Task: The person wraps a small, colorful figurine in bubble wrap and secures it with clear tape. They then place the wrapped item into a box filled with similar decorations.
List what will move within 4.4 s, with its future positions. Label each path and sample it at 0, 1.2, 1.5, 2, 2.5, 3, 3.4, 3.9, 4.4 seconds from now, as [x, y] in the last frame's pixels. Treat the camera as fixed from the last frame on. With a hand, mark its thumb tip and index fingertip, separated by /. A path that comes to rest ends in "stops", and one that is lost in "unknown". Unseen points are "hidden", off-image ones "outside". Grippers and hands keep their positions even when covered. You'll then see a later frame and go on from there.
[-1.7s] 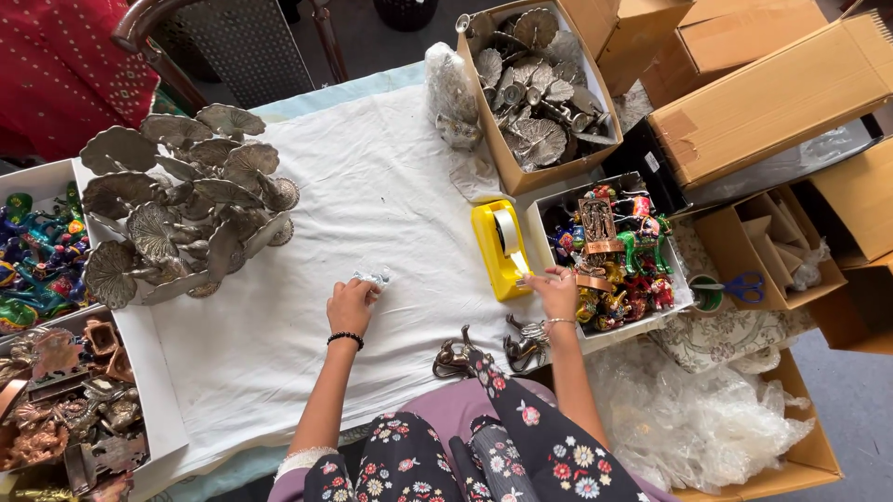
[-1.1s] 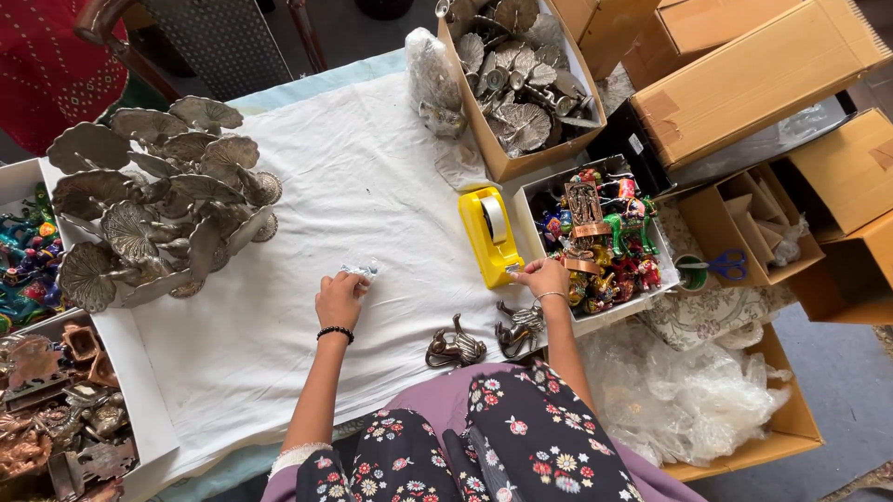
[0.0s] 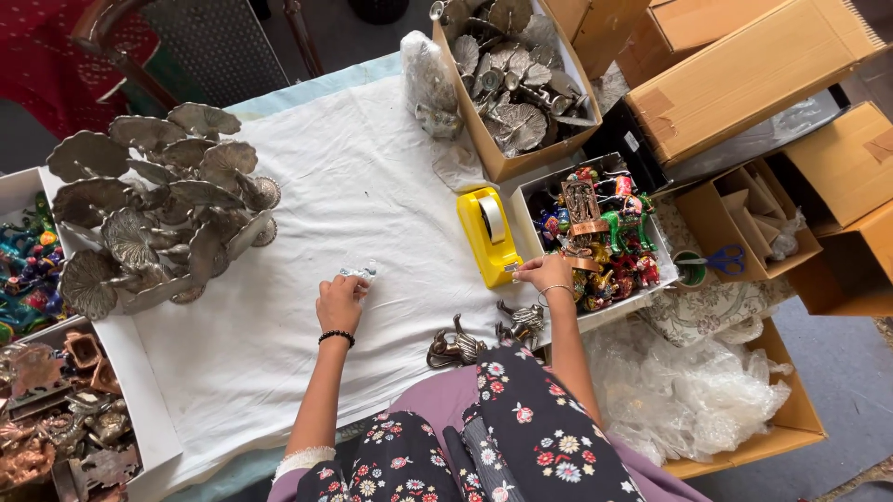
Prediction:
small blue figurine in clear plastic wrap: [357, 276] [359, 273] [358, 274] [357, 275] [363, 278] [373, 278] [375, 276] [370, 294] [372, 289]
left hand: [357, 293]/[366, 286] [361, 291]/[367, 285] [360, 292]/[367, 285] [357, 294]/[368, 286] [362, 296]/[372, 284] [363, 295]/[375, 282] [373, 310]/[378, 285] [360, 290]/[364, 277] [352, 286]/[356, 264]
right hand: [515, 275]/[523, 270] [512, 276]/[515, 278] [510, 276]/[514, 279] [506, 277]/[514, 275] [450, 318]/[451, 314] [369, 297]/[373, 299] [376, 295]/[381, 296] [376, 280]/[376, 273] [375, 268]/[371, 264]

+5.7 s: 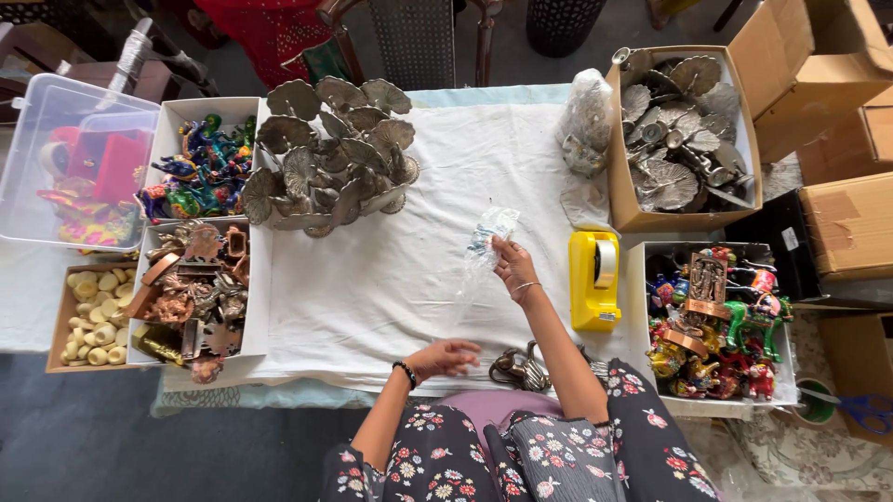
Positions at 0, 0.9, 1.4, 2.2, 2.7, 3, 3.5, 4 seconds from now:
small blue figurine in clear plastic wrap: [487, 240] [493, 258] [490, 260] [488, 258] stops
left hand: [471, 350]/[480, 350] [470, 343]/[478, 329] [472, 334]/[474, 320] [484, 326]/[485, 282] [491, 311]/[485, 302] [481, 311]/[481, 299] [497, 317]/[478, 288] [484, 296]/[488, 286]
right hand: [495, 238]/[493, 238] [502, 264]/[522, 251] [488, 323]/[475, 312] [496, 321]/[496, 304] [492, 287]/[503, 267] [496, 323]/[489, 291] [502, 290]/[510, 280] [505, 293]/[495, 284]

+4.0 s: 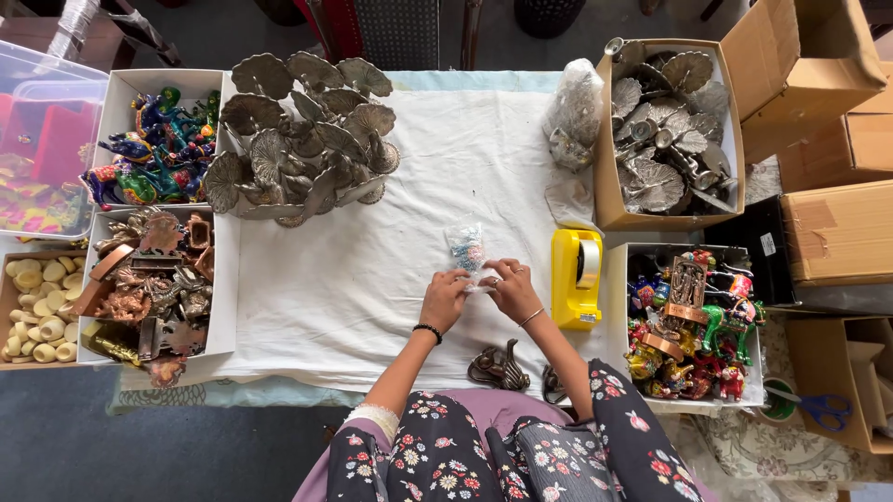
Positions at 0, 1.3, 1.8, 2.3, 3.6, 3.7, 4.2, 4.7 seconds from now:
left hand: [467, 292]/[472, 283] [479, 278]/[468, 253] [464, 267]/[469, 263] [474, 277]/[469, 262] [442, 238]/[448, 252] [443, 242]/[441, 251] [472, 260]/[462, 256] [463, 256]/[465, 263]
right hand: [489, 290]/[479, 281] [481, 275]/[483, 264] [480, 271]/[477, 262] [480, 270]/[480, 261] [481, 253]/[486, 246] [482, 253]/[486, 246] [482, 258]/[488, 246] [479, 269]/[478, 260]

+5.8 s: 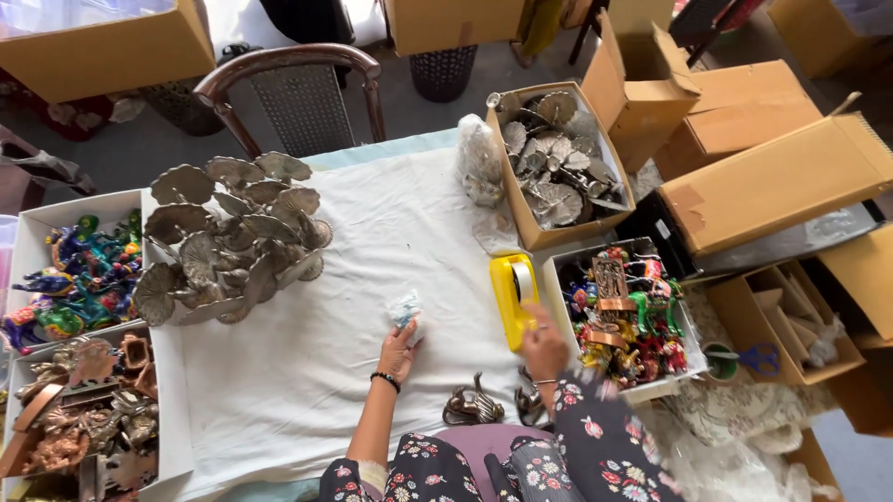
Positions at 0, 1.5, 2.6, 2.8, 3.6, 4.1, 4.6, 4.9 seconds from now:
right hand: [519, 324]/[522, 307] [513, 327]/[530, 322] [538, 334]/[534, 330] [538, 336]/[534, 332] [529, 339]/[530, 337] [530, 337]/[533, 339] [534, 337]/[539, 338] [540, 347]/[548, 348]

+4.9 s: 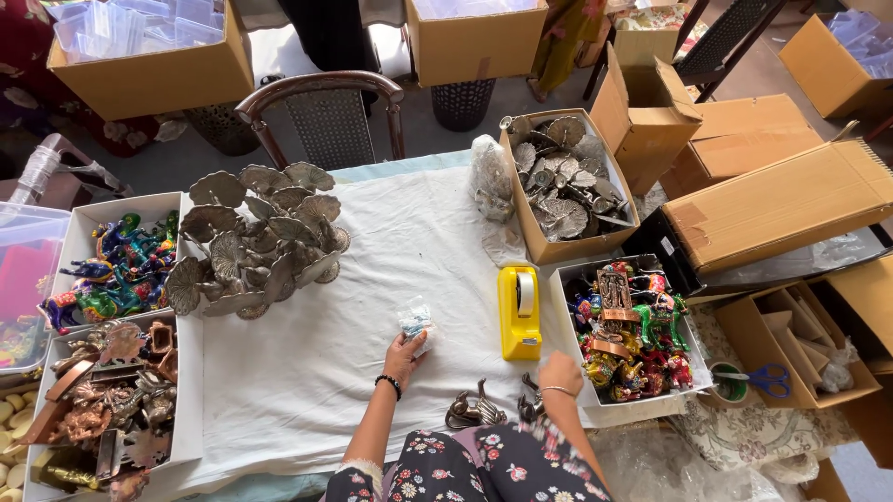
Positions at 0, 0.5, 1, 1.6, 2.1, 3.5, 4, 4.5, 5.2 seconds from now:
small blue figurine in clear plastic wrap: [414, 321] [407, 323] [401, 302] [413, 298] [417, 313] [423, 356] [420, 358] stops
left hand: [425, 332]/[419, 328] [420, 333]/[413, 330] [410, 308]/[407, 300] [415, 310]/[415, 298] [417, 323]/[422, 318] [412, 348]/[407, 335] [423, 362]/[420, 351] [421, 346]/[417, 339] [416, 349]/[415, 339]
right hand: [542, 359]/[550, 361] [466, 340]/[469, 334] [425, 314]/[430, 309] [419, 297]/[443, 260] [425, 311]/[427, 298] [431, 344]/[438, 339] [425, 358]/[424, 341] [430, 347]/[434, 342] [426, 346]/[425, 339]

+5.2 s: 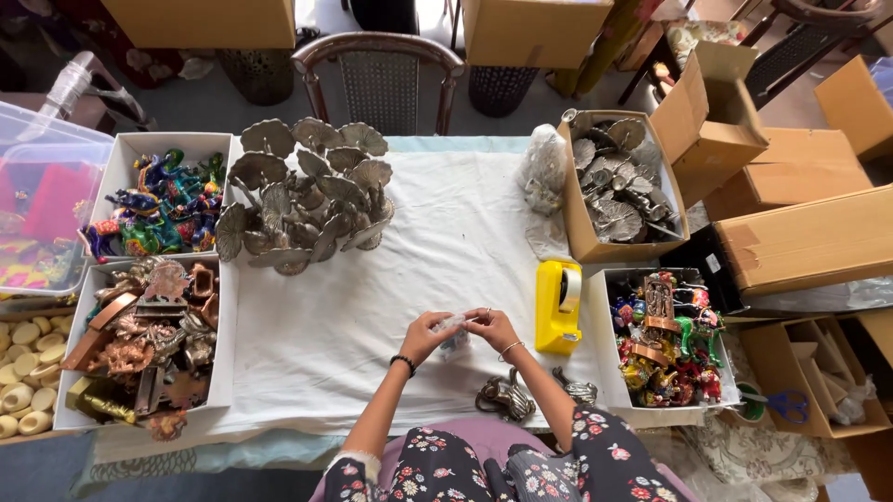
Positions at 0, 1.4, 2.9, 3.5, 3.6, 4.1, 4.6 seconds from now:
small blue figurine in clear plastic wrap: [451, 333] [455, 342] [456, 347] [452, 349] [456, 335] [460, 317] [452, 319]
left hand: [455, 327]/[451, 316] [454, 337]/[457, 329] [455, 345]/[458, 337] [455, 339]/[453, 334] [455, 333]/[452, 330] [458, 317]/[457, 309] [458, 316]/[455, 303]
right hand: [463, 325]/[461, 318] [468, 334]/[460, 323] [467, 340]/[471, 339] [470, 340]/[464, 337] [468, 334]/[465, 333] [464, 311]/[467, 315] [464, 315]/[463, 315]

